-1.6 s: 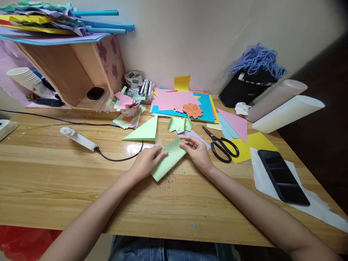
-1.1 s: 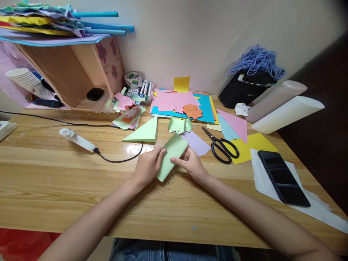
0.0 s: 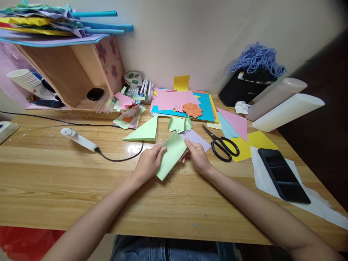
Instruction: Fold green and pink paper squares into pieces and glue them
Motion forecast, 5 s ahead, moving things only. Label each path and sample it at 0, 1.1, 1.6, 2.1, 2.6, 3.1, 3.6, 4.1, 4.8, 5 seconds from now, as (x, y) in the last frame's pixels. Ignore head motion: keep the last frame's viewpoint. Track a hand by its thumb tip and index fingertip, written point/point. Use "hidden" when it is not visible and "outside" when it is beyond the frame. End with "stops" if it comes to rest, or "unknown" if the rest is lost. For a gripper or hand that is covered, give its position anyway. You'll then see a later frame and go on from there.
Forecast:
light green paper sheet: (171, 154) (173, 165) (170, 166) (168, 161) (171, 167) (166, 158) (171, 160) (173, 149) stops
left hand: (165, 149)/(160, 158) (164, 154)/(159, 160) (166, 156)/(162, 161) (163, 153)/(157, 158) (168, 157)/(168, 161) (163, 150)/(162, 155) (163, 151)/(166, 154) (149, 138)/(150, 136) (162, 157)/(169, 145) (164, 161)/(169, 142)
right hand: (187, 139)/(182, 154) (173, 154)/(174, 156) (174, 153)/(174, 155) (180, 143)/(181, 145) (173, 156)/(173, 156) (184, 140)/(183, 140) (179, 150)/(178, 153) (185, 141)/(185, 143) (182, 142)/(181, 144) (183, 141)/(181, 143)

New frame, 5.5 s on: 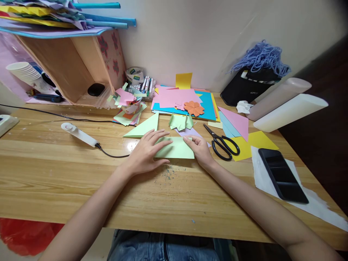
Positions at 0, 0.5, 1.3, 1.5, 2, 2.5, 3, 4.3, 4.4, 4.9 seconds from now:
light green paper sheet: (175, 148) (174, 149) (170, 150) (167, 143) (173, 147) (178, 147) (177, 143) stops
left hand: (168, 160)/(174, 143) (170, 165)/(172, 141) (154, 145)/(164, 140) (155, 142)/(160, 138) (160, 143)/(165, 136) (169, 162)/(168, 163) (169, 155)/(164, 158) (171, 163)/(185, 156) (169, 163)/(183, 157) (162, 168)/(164, 166)
right hand: (184, 138)/(181, 141) (183, 140)/(179, 142) (189, 137)/(182, 132) (190, 144)/(186, 135) (185, 160)/(183, 164) (193, 161)/(188, 161) (190, 149)/(192, 149) (189, 155)/(183, 155) (190, 156)/(184, 157) (193, 157)/(187, 157)

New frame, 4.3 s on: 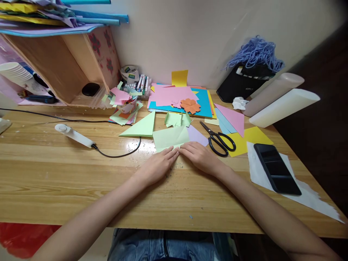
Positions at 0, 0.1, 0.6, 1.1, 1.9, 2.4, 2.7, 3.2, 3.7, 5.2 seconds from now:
light green paper sheet: (172, 140) (172, 141) (171, 141) (171, 139) (178, 152) (181, 155) (180, 157) stops
left hand: (168, 161)/(181, 153) (166, 161)/(180, 154) (159, 166)/(162, 164) (167, 159)/(167, 155) (162, 148)/(164, 147) (176, 164)/(179, 154) (176, 163)/(176, 148) (177, 162)/(176, 147) (176, 162)/(177, 149) (177, 162)/(178, 153)

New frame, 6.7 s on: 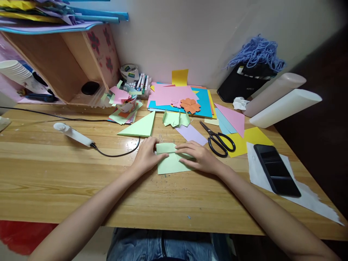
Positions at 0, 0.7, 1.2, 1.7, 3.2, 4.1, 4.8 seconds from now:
light green paper sheet: (172, 158) (174, 158) (175, 160) (175, 160) (174, 159) (175, 153) (174, 150)
left hand: (167, 154)/(160, 147) (164, 149)/(168, 148) (167, 154)/(176, 147) (164, 155)/(175, 147) (168, 156)/(161, 154) (169, 161)/(171, 162) (171, 154)/(166, 157)
right hand: (183, 160)/(175, 154) (183, 162)/(177, 156) (183, 161)/(178, 157) (180, 157)/(177, 154) (179, 158)/(180, 145) (187, 157)/(182, 162) (182, 153)/(186, 155)

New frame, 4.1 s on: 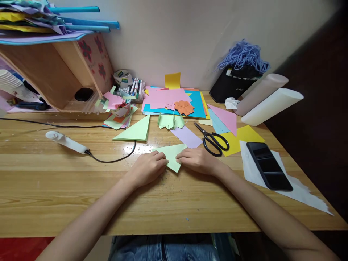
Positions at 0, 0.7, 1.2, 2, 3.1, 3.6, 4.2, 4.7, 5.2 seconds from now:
light green paper sheet: (171, 156) (170, 153) (171, 153) (173, 152) (174, 153) (172, 162) (172, 167) stops
left hand: (165, 164)/(167, 164) (167, 156)/(162, 160) (166, 155)/(160, 158) (171, 159)/(176, 152) (168, 164)/(175, 152) (167, 156)/(171, 155) (170, 159)/(171, 160) (170, 161)/(169, 163) (172, 163)/(169, 162)
right hand: (183, 159)/(178, 164) (178, 155)/(182, 156) (178, 154)/(183, 156) (178, 160)/(177, 163) (184, 159)/(180, 157) (181, 156)/(174, 153) (176, 158)/(175, 160) (171, 160)/(174, 164) (171, 159)/(173, 163)

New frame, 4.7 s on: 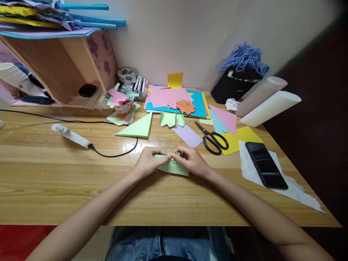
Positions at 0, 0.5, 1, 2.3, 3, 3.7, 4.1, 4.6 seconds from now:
light green paper sheet: (172, 165) (173, 164) (173, 157) (173, 165) (170, 163) (168, 165) (166, 155) (170, 163)
left hand: (172, 157)/(170, 159) (173, 158)/(170, 158) (163, 153)/(171, 147) (172, 159)/(168, 151) (172, 154)/(165, 144) (168, 154)/(166, 145) (165, 147)/(161, 142) (170, 153)/(167, 156)
right hand: (173, 156)/(175, 159) (173, 154)/(174, 158) (178, 147)/(178, 153) (172, 157)/(173, 158) (173, 151)/(176, 152) (172, 157)/(175, 157) (173, 153)/(174, 152) (173, 152)/(174, 155)

